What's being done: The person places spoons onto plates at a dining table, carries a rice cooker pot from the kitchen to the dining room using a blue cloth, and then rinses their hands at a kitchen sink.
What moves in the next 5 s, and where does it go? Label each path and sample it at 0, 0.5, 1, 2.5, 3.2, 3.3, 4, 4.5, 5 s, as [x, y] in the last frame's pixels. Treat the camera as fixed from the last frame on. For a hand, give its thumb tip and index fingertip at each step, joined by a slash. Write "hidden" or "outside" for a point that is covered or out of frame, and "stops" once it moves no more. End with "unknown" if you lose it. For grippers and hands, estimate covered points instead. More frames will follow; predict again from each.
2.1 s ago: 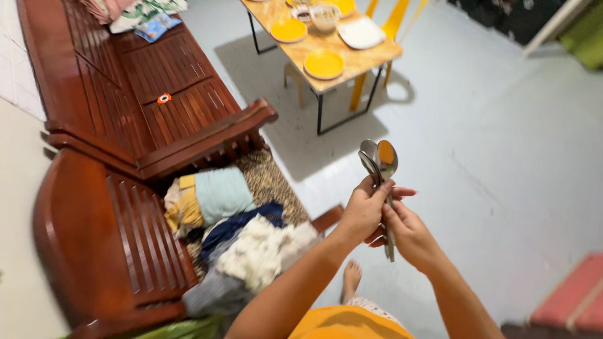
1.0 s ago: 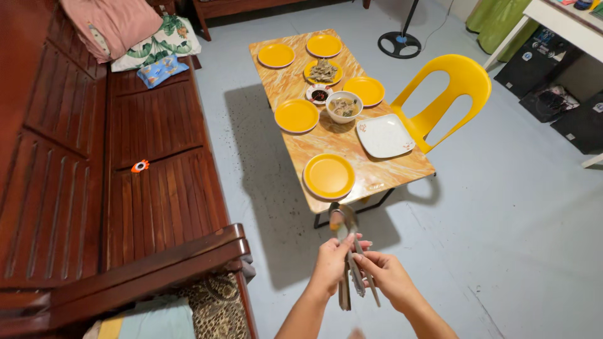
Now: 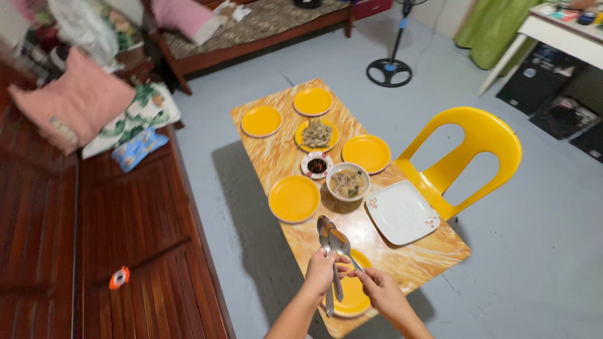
bunch of metal spoons: [330, 259] [312, 219] [322, 184] [305, 196] [295, 201] [294, 202] [298, 209] [312, 231] [313, 250]
metal serving spoon: [348, 252] [326, 210] [349, 188] [350, 193] stops
metal spoon: hidden hidden hidden hidden hidden hidden hidden [320, 231] [331, 261]
left hand: [332, 250]/[339, 254] [317, 211]/[320, 211] [327, 178]/[329, 183] [307, 198]/[308, 202] [298, 201]/[296, 201] [297, 201]/[295, 201] [303, 206]/[301, 210] [317, 229]/[314, 231] [319, 249]/[318, 251]
right hand: [359, 274]/[351, 280] [331, 230]/[327, 224] [350, 205]/[353, 198] [310, 196]/[306, 197] [297, 206]/[298, 209] [297, 207]/[297, 210] [301, 207]/[296, 210] [318, 239]/[316, 241] [329, 266]/[328, 268]

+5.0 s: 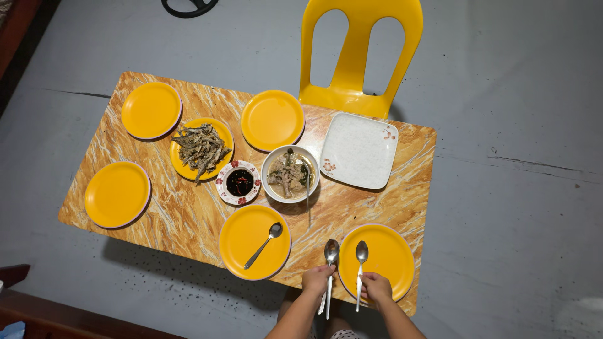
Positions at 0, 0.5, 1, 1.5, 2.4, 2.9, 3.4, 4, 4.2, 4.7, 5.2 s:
bunch of metal spoons: [330, 273] [334, 272] [302, 258] hidden hidden hidden hidden hidden hidden hidden hidden
metal spoon: [360, 273] [360, 270] [360, 256] stops
metal spoon: hidden hidden hidden [165, 220] [131, 192] stops
metal spoon: hidden hidden hidden [212, 223] [201, 199] [263, 127] [291, 128] [289, 128] [288, 127] [284, 121] [284, 121]
left hand: [334, 267]/[333, 268] [338, 265]/[337, 267] [304, 251]/[306, 252] [169, 224]/[168, 221] [137, 198]/[132, 194] [163, 162]/[155, 153] [225, 150]/[225, 139] [242, 133]/[241, 121] [245, 133]/[244, 122] [239, 148]/[244, 138] [283, 195]/[289, 186]
right hand: [358, 272]/[357, 273] [357, 267]/[357, 273] [307, 265]/[304, 266] [216, 227]/[216, 229] [198, 208]/[203, 203] [263, 136]/[268, 130] [291, 124]/[291, 126] [289, 124]/[287, 121] [290, 124]/[286, 119] [256, 153]/[260, 150] [297, 206]/[294, 199]

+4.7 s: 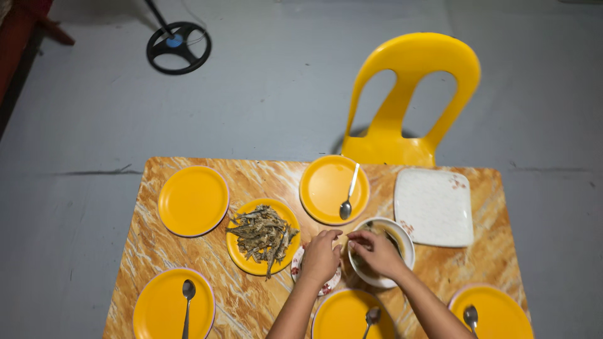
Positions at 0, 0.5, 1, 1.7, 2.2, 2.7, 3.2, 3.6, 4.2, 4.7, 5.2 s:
left hand: [338, 247]/[339, 232] [441, 315]/[438, 298] outside outside outside outside outside outside unknown
right hand: [351, 245]/[349, 237] [451, 320]/[434, 305] outside outside outside outside outside outside unknown

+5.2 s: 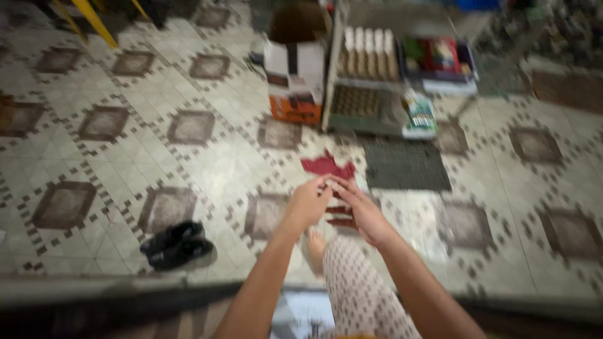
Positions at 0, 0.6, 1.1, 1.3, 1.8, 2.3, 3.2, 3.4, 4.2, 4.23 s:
left hand: [332, 189]/[330, 178] outside outside outside outside outside outside outside outside outside
right hand: [343, 190]/[333, 181] outside outside outside outside outside outside outside outside outside

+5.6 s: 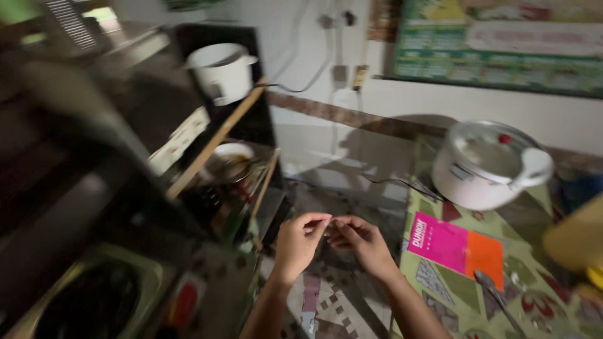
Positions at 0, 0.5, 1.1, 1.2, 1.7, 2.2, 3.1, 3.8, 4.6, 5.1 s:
rice cooker inner pot with rice: [490, 160] [490, 160] [490, 160] [490, 160] [490, 160] [493, 159] [492, 164] [493, 162] [528, 128] [495, 206]
glass lid with red knob: [495, 149] [495, 149] [495, 149] [495, 149] [495, 149] [495, 149] [500, 155] [500, 157] [537, 129] [505, 216]
white plastic rice paddle: [530, 169] [530, 169] [530, 169] [530, 169] [530, 169] [539, 162] [549, 171] [556, 177] outside outside
left hand: [326, 220]/[326, 215] [381, 187]/[382, 187] [435, 146]/[436, 135] [449, 135]/[450, 125] [458, 135]/[458, 123] [464, 127]/[464, 119] [467, 123]/[456, 130] [471, 118]/[459, 127] [498, 90]/[485, 103] [474, 150]/[459, 157]
right hand: [344, 224]/[333, 224] [395, 205]/[388, 203] [457, 174]/[460, 174] [478, 171]/[488, 170] [507, 158]/[522, 162] [537, 170]/[558, 172] [544, 170]/[545, 191] [549, 183]/[542, 197] outside [578, 280]/[564, 292]

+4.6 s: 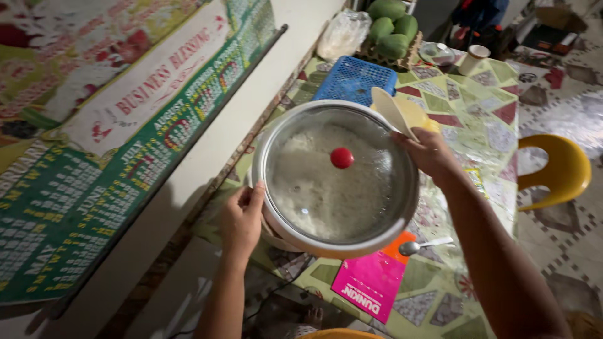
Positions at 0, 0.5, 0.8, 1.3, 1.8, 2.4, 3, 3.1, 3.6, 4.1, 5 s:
rice cooker inner pot with rice: [334, 181] [435, 271] [422, 299] [408, 296] [415, 302] [415, 302] [415, 302] [415, 302] [415, 302] [415, 302] [410, 296]
glass lid with red knob: [336, 170] [435, 257] [418, 287] [401, 285] [415, 290] [438, 309] [408, 311] [411, 307] [419, 293] [416, 293] [411, 288]
white plastic rice paddle: [394, 115] [511, 215] [485, 257] [476, 274] [546, 301] [527, 324] outside outside outside stops
left hand: [261, 184]/[262, 199] [361, 265]/[350, 278] [358, 290]/[348, 303] [346, 283]/[335, 292] [426, 295]/[413, 280] [441, 300]/[424, 285] [414, 303]/[398, 288] [417, 301]/[401, 285] [431, 291]/[418, 281] [431, 293]/[409, 274] [369, 308]/[328, 270]
right hand: [395, 134]/[397, 143] [491, 226]/[484, 233] [469, 263]/[462, 270] [442, 268]/[446, 268] [485, 283]/[487, 282] [458, 283]/[455, 278] [426, 281]/[417, 276] [462, 285]/[452, 271] [515, 304]/[508, 288] [478, 303]/[470, 288] [450, 311]/[449, 292]

